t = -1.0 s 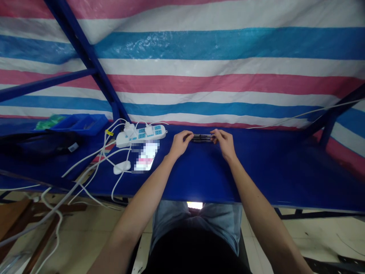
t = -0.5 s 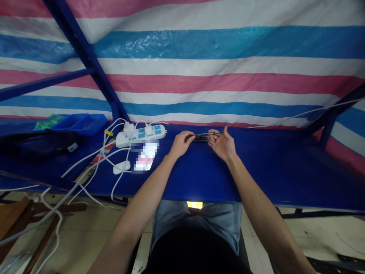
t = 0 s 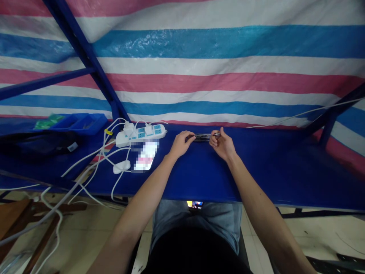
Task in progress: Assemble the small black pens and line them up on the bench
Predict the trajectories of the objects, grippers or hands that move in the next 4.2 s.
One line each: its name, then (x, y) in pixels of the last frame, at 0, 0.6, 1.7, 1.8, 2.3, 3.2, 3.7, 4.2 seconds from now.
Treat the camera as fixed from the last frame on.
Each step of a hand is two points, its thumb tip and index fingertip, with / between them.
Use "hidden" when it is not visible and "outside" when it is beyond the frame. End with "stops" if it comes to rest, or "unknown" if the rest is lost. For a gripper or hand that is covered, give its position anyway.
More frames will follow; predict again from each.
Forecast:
black pen: (206, 135) (204, 130) hidden hidden hidden hidden (203, 141) (199, 142)
black pen: (202, 137) (202, 137) hidden hidden (205, 149) (205, 148) (201, 147) (201, 147)
black pen: (202, 139) (202, 139) hidden hidden (205, 151) (204, 151) (201, 150) (201, 150)
black pen: (202, 141) (202, 141) hidden hidden (205, 154) (204, 154) stops
left hand: (195, 137)/(196, 136) (195, 135)/(194, 127) (203, 145)/(205, 136) (203, 150)/(205, 139) (203, 157)/(206, 145) (203, 156)/(204, 145) (202, 137)/(201, 140) (197, 139)/(197, 143)
right hand: (221, 125)/(212, 134) (216, 131)/(214, 127) (204, 141)/(203, 136) (204, 146)/(203, 140) (206, 155)/(204, 144) (207, 156)/(206, 155) (208, 142)/(205, 141) (206, 144)/(199, 141)

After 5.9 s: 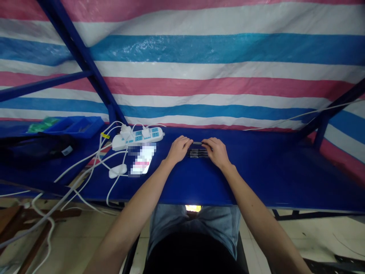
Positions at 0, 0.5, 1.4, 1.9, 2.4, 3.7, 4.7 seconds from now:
left hand: (192, 139)/(189, 149) (191, 138)/(188, 147) (195, 144)/(194, 145) (195, 142)/(194, 148) (194, 142)/(195, 144) (195, 144)/(195, 145) (190, 138)/(191, 138)
right hand: (203, 144)/(201, 143) (204, 144)/(202, 143) (203, 146)/(201, 147) (205, 146)/(203, 146) (204, 145)/(203, 146) (204, 144)/(203, 145) (221, 131)/(211, 137)

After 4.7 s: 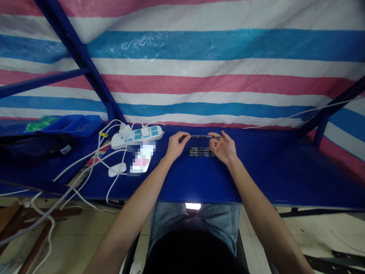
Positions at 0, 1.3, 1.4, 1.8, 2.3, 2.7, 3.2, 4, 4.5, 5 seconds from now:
black pen: (202, 136) (199, 144) (199, 146) (198, 146) (198, 146) (199, 141) (198, 143) (198, 143) (197, 141) (196, 138)
left hand: (190, 136)/(191, 137) (189, 143)/(190, 144) (189, 142)/(191, 145) (193, 142)/(194, 143) (194, 141)/(196, 143) (194, 141)/(196, 139) (194, 141)/(194, 146) (193, 140)/(191, 147) (190, 136)/(188, 145) (186, 134)/(187, 137)
right hand: (221, 129)/(211, 135) (210, 142)/(210, 145) (210, 141)/(210, 145) (198, 152)/(202, 152) (199, 151)/(201, 151) (205, 142)/(201, 143) (203, 144)/(199, 144) (203, 144)/(201, 145) (205, 142)/(202, 142) (208, 141)/(205, 140)

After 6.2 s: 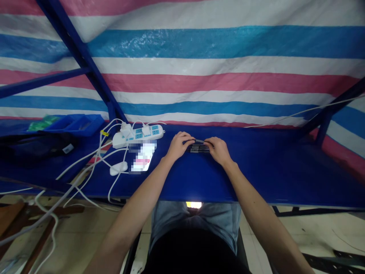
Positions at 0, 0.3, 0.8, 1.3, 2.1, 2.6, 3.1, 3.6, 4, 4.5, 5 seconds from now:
right hand: (205, 143)/(203, 144) (204, 143)/(204, 143) (204, 143)/(203, 144) (206, 137)/(209, 138) (219, 129)/(214, 136) (212, 140)/(210, 140) (205, 143)/(206, 143) (201, 149)/(203, 150) (205, 142)/(201, 144) stops

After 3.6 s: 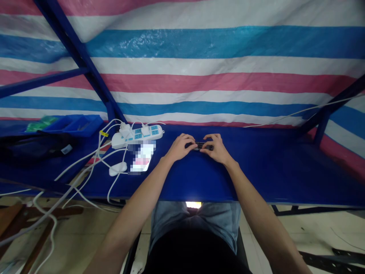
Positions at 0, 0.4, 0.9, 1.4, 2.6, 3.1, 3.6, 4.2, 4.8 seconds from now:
black pen: (200, 142) (199, 141) (199, 140) (199, 141) (199, 143) (199, 143) (199, 143) (206, 137) (202, 137)
left hand: (197, 145)/(196, 146) (195, 140)/(194, 145) (194, 140)/(195, 140) (194, 139)/(194, 142) (197, 142)/(196, 143) (196, 142)/(195, 144) (197, 142)/(197, 143) (195, 140)/(195, 141) (194, 139)/(194, 138)
right hand: (201, 149)/(203, 150) (205, 142)/(201, 144) (205, 143)/(199, 140) (204, 142)/(200, 142) (204, 144)/(201, 144) (204, 144)/(202, 146) (204, 142)/(203, 144) (221, 128)/(212, 135) (213, 133)/(210, 135)

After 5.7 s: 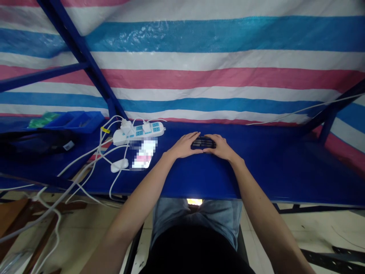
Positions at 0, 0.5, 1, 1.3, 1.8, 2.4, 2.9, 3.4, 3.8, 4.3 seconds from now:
left hand: (202, 150)/(201, 134) (201, 143)/(202, 138) (200, 139)/(202, 137) (198, 137)/(195, 144) (195, 137)/(196, 138) (197, 137)/(195, 138) (196, 135)/(190, 146) (195, 135)/(191, 144) (195, 135)/(192, 144) (191, 131)/(190, 141)
right hand: (204, 149)/(203, 136) (205, 146)/(203, 140) (205, 145)/(204, 145) (207, 140)/(203, 141) (206, 140)/(202, 139) (206, 139)/(203, 139) (205, 140)/(202, 140) (206, 140)/(202, 139) (206, 139)/(202, 139) (209, 138)/(206, 138)

